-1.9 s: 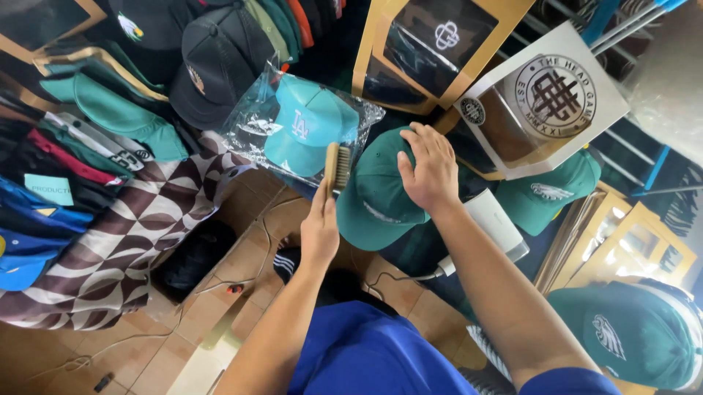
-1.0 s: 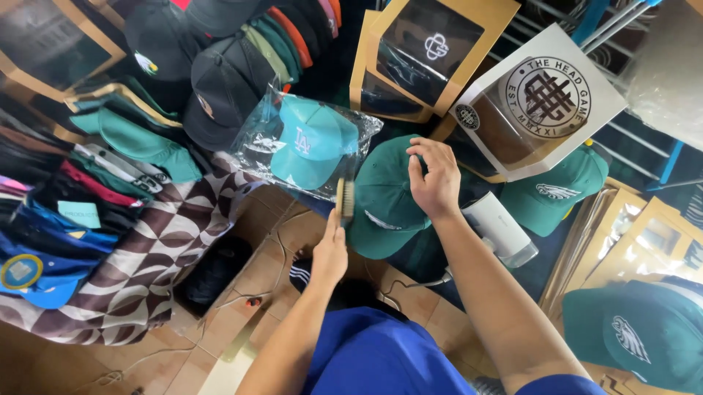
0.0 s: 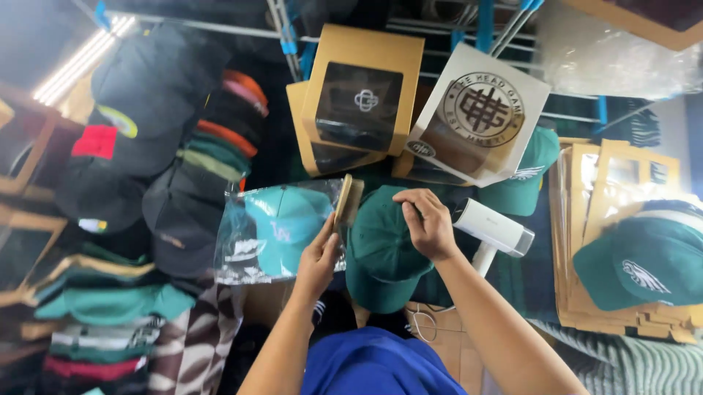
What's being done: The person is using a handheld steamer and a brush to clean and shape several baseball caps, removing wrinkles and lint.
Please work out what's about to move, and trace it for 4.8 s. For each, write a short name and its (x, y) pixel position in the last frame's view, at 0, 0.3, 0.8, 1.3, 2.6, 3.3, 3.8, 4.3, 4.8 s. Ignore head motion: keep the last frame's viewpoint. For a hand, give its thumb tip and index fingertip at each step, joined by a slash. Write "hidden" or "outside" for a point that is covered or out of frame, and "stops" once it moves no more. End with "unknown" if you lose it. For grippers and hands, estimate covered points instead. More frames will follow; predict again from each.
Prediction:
wooden brush: (345, 205) (364, 194) (371, 181) (432, 261) (434, 269) stops
white handheld steamer: (492, 230) (492, 230) (492, 230) (492, 230) (501, 248) (461, 268) (479, 247) (471, 269) (465, 218)
dark green baseball cap: (386, 248) (380, 240) (387, 244) (388, 233) (409, 233) (394, 244) (391, 243) (398, 246) (402, 254)
left hand: (334, 236)/(334, 215) (336, 218)/(344, 198) (348, 199)/(359, 182) (407, 269)/(425, 257) (429, 250)/(440, 250) (397, 223)/(407, 203) (394, 223)/(404, 203) (397, 223)/(406, 204) (392, 215)/(395, 194)
right hand: (408, 200)/(395, 199) (432, 198)/(420, 195) (399, 285)/(417, 269) (393, 287)/(394, 283) (489, 283)/(491, 279) (460, 302)/(482, 315) (455, 289)/(479, 303) (450, 291)/(452, 292) (470, 247)/(484, 247)

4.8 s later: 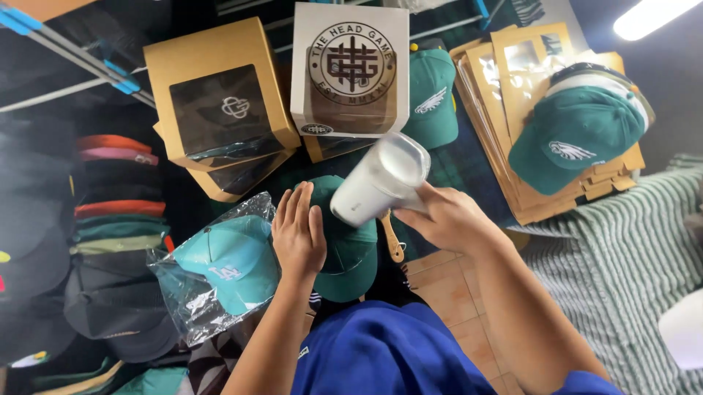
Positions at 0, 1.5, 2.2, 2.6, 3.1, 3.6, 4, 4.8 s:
white handheld steamer: (380, 182) (410, 180) (419, 198) (423, 231) (413, 208) (295, 179) (243, 185) (228, 234)
dark green baseball cap: (342, 241) (341, 237) (342, 238) (340, 241) (334, 241) (325, 247) (320, 257) (308, 262)
left hand: (315, 209)/(310, 185) (318, 208)/(311, 190) (321, 208)/(311, 191) (328, 213)/(322, 191) (320, 219)/(318, 192) (262, 214)/(284, 192) (241, 208)/(270, 185) (232, 248)/(252, 217)
right hand: (398, 207)/(415, 198) (420, 200)/(423, 207) (424, 221)/(424, 227) (424, 248)/(423, 254) (412, 247)/(434, 252) (309, 213)/(334, 178) (270, 210)/(284, 177) (277, 246)/(271, 222)

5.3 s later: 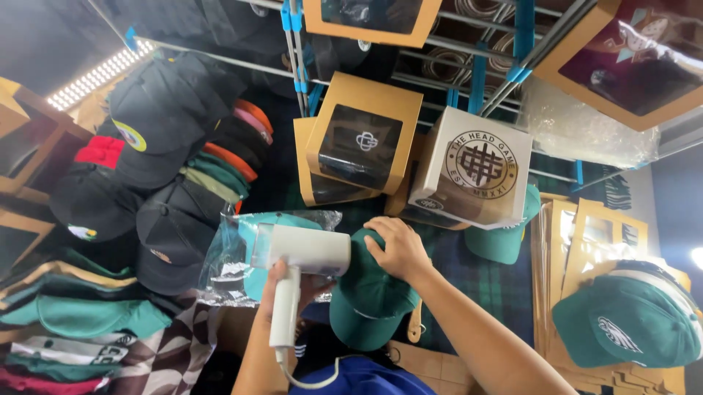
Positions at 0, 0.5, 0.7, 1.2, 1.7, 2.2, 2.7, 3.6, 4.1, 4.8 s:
white handheld steamer: (299, 253) (300, 248) (298, 253) (298, 281) (303, 315) (328, 343) (314, 329) (391, 372) (358, 369) (300, 317)
left hand: (278, 257)/(317, 251) (294, 264)/(299, 245) (294, 270)/(302, 258) (301, 306)/(303, 290) (321, 335)/(311, 322) (353, 346)/(336, 342) (336, 335)/(322, 334) (405, 380)/(363, 359) (379, 375)/(334, 366) (316, 336)/(308, 345)
right hand: (367, 238)/(366, 227) (374, 235)/(372, 225) (374, 235)/(371, 225) (377, 233)/(374, 225) (361, 257)/(354, 245) (363, 252)/(355, 245) (364, 252)/(356, 244) (368, 250)/(356, 243) (366, 248)/(356, 241) (370, 238)/(363, 234)

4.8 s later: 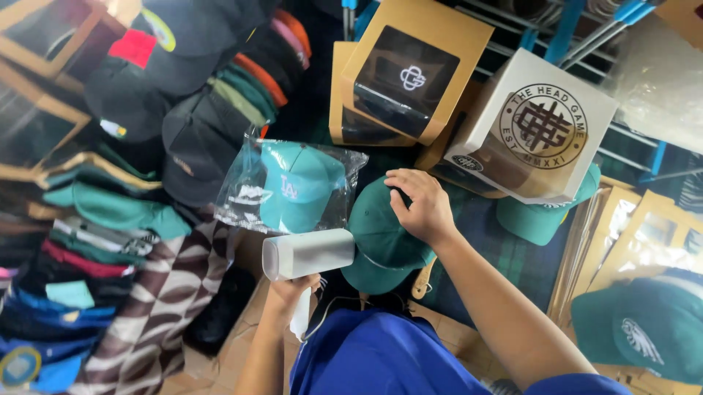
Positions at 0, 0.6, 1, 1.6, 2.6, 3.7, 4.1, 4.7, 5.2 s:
white handheld steamer: (308, 255) (322, 174) (354, 163) (454, 230) (491, 235) (530, 297) (538, 295) (531, 291) (531, 291)
dark green baseball cap: (387, 236) (394, 228) (398, 234) (422, 199) (409, 235) (406, 237) (404, 239) (386, 230) (389, 233)
left hand: (320, 275)/(311, 283) (320, 200)/(320, 184) (344, 197)/(351, 169) (424, 251)/(429, 196) (393, 195)/(390, 177) (390, 196)/(387, 179) (394, 201)/(388, 180) (390, 180)/(406, 175) (348, 203)/(359, 188)
right hand: (394, 189)/(387, 183) (443, 234)/(445, 212) (443, 235)/(445, 211) (427, 266)/(424, 233) (482, 262)/(480, 261) (509, 299)/(507, 307) (527, 311)/(526, 316) (417, 199)/(426, 184) (441, 246)/(437, 226)

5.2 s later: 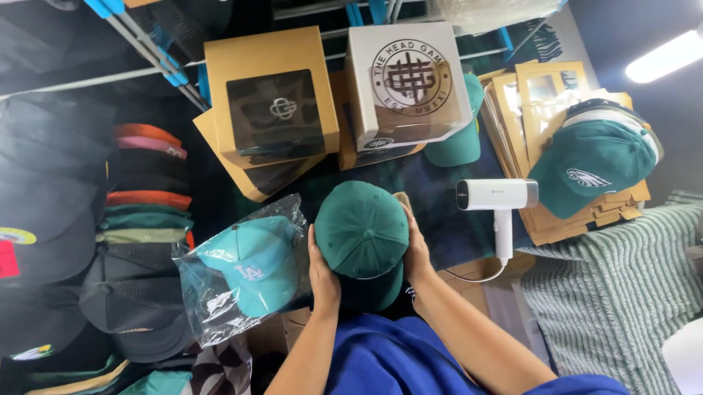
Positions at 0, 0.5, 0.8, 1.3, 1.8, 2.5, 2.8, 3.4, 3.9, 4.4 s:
left hand: (311, 244)/(311, 223) (318, 264)/(331, 260) (346, 288)/(332, 265) (376, 288)/(334, 266) (373, 287)/(332, 276) (372, 284)/(332, 274) (337, 271)/(324, 257) (345, 213)/(334, 191) (313, 213)/(329, 195) (307, 213)/(326, 195)
right hand: (410, 220)/(395, 205) (384, 263)/(380, 264) (385, 281)/(386, 251) (378, 283)/(386, 244) (376, 283)/(376, 259) (378, 278)/(380, 260) (406, 249)/(395, 234) (367, 211)/(371, 188) (384, 199)/(369, 187) (393, 192)/(372, 187)

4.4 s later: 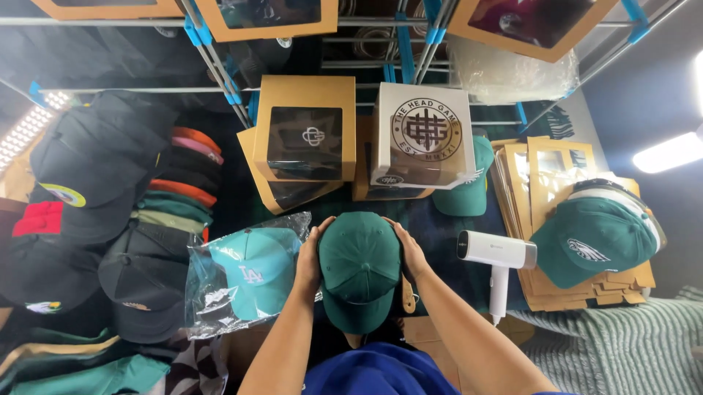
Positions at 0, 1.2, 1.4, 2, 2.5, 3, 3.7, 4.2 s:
dark green baseball cap: (359, 269) (363, 260) (378, 270) (396, 305) (363, 290) (357, 296) (404, 281) (531, 213)
left hand: (315, 226)/(335, 215) (335, 283)/(315, 231) (344, 287)/(337, 261) (354, 319)/(354, 310) (319, 279)/(320, 277) (319, 275)/(323, 280) (364, 245)/(363, 254) (506, 232)/(491, 199)
right hand: (396, 223)/(378, 216) (406, 274)/(412, 231) (430, 271)/(424, 239) (429, 267)/(425, 261) (404, 255)/(400, 255) (403, 269)/(397, 272) (450, 264)/(447, 264) (553, 225)/(560, 216)

